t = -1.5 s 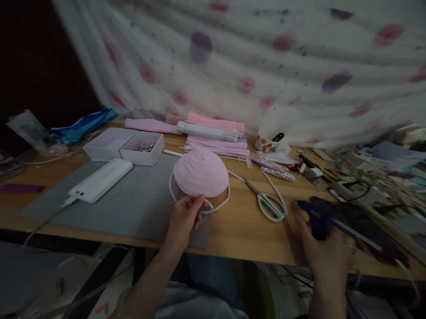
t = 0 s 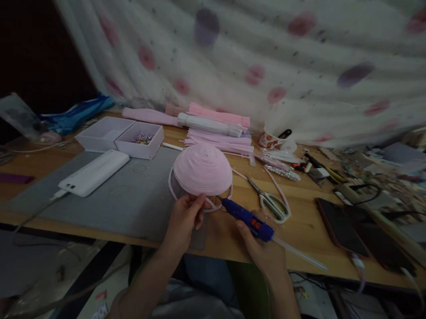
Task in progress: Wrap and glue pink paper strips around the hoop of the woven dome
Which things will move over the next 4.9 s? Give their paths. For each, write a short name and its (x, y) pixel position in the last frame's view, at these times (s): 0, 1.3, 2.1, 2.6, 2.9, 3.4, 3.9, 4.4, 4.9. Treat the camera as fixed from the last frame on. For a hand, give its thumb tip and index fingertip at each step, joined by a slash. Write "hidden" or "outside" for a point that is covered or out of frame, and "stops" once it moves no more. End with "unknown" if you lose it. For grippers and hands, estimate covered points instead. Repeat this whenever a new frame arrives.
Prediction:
pink woven dome with hoop: (202, 173) (203, 173) (196, 167) (189, 160) (186, 159) (197, 166) (202, 175) (203, 180) (203, 180)
blue hot glue gun: (249, 220) (326, 216) (322, 221) stops
left hand: (211, 194)/(205, 203) (213, 194)/(205, 205) (206, 186)/(200, 195) (192, 184)/(184, 189) (185, 186)/(178, 189) (197, 185)/(189, 190) (202, 198)/(199, 203) (199, 216)/(189, 227) (199, 242)/(211, 238)
right hand: (237, 218)/(246, 229) (308, 210)/(313, 219) (225, 193)/(229, 187) (217, 182)/(228, 186) (213, 181)/(226, 186) (222, 195)/(228, 201) (220, 206)/(224, 221) (219, 216)/(216, 215) (197, 230)/(195, 230)

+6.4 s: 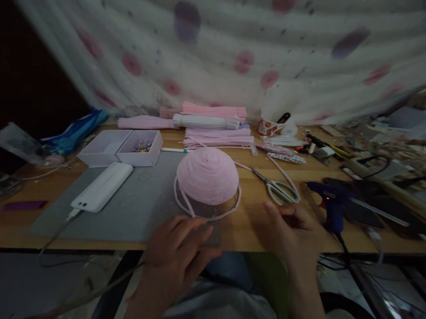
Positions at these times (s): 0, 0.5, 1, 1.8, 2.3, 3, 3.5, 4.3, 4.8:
pink woven dome with hoop: (208, 178) (208, 178) (209, 178) (209, 178) (210, 178) (208, 181) (209, 179) (224, 165) (228, 160)
left hand: (205, 240)/(211, 229) (190, 206)/(187, 212) (200, 202)/(195, 212) (204, 203)/(196, 211) (204, 203)/(196, 213) (209, 222)/(212, 221) (204, 219)/(210, 222) (208, 215)/(220, 208) (213, 208)/(225, 202)
right hand: (266, 204)/(272, 216) (270, 202)/(267, 214) (235, 205)/(235, 196) (211, 218)/(208, 226) (214, 214)/(213, 223) (223, 209)/(219, 209) (226, 204)/(222, 202) (245, 185)/(243, 185) (250, 178)/(247, 181)

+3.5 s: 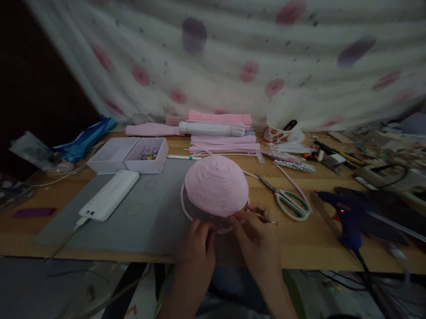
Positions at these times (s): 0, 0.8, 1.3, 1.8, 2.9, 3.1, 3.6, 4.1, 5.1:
pink woven dome with hoop: (216, 190) (233, 178) (238, 172) (241, 174) (243, 174) (241, 175) (240, 177) (240, 175) (239, 178)
left hand: (211, 231)/(217, 234) (218, 229)/(230, 222) (223, 223)/(236, 216) (200, 212)/(225, 208) (200, 215)/(199, 237) (200, 212)/(193, 248) (138, 195)/(140, 206) (148, 194)/(147, 204) (187, 215)/(182, 207)
right hand: (234, 216)/(230, 214) (255, 198)/(253, 198) (260, 191)/(257, 194) (268, 193)/(266, 195) (268, 193)/(269, 194) (265, 193)/(266, 195) (263, 194)/(263, 196) (263, 193)/(262, 195) (260, 199)/(260, 200)

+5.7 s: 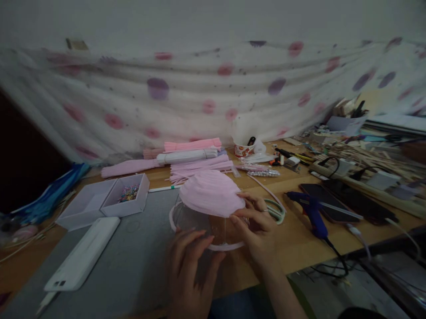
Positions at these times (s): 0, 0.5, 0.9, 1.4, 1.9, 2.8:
pink woven dome with hoop: (211, 200) (211, 191) (210, 191) (210, 191) (211, 189) (212, 186)
left hand: (213, 251)/(208, 243) (217, 240)/(217, 239) (199, 246)/(198, 258) (206, 238)/(205, 234) (201, 231)/(201, 240) (164, 218)/(157, 209)
right hand: (232, 214)/(231, 215) (229, 206)/(228, 206) (226, 204)/(225, 204) (226, 204)/(224, 204) (227, 203)/(226, 204) (229, 201)/(229, 201)

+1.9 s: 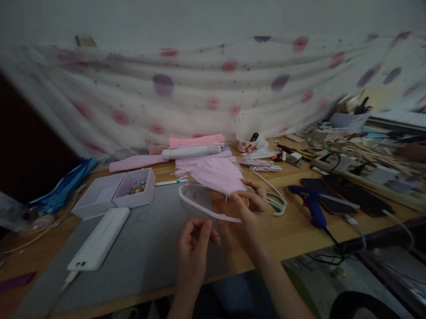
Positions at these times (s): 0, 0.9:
left hand: (210, 219)/(209, 228) (174, 208)/(167, 201)

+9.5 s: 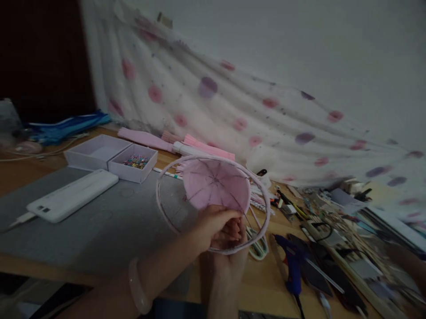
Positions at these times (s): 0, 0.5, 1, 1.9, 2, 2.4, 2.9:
pink woven dome with hoop: (215, 191) (214, 190) (220, 195) (211, 195) (219, 198) (229, 199) (228, 200)
left hand: (240, 214)/(241, 221) (232, 213)/(235, 221) (234, 254)/(225, 223) (207, 230)/(211, 228) (213, 232)/(216, 231) (231, 242)/(232, 241) (222, 242)/(224, 243)

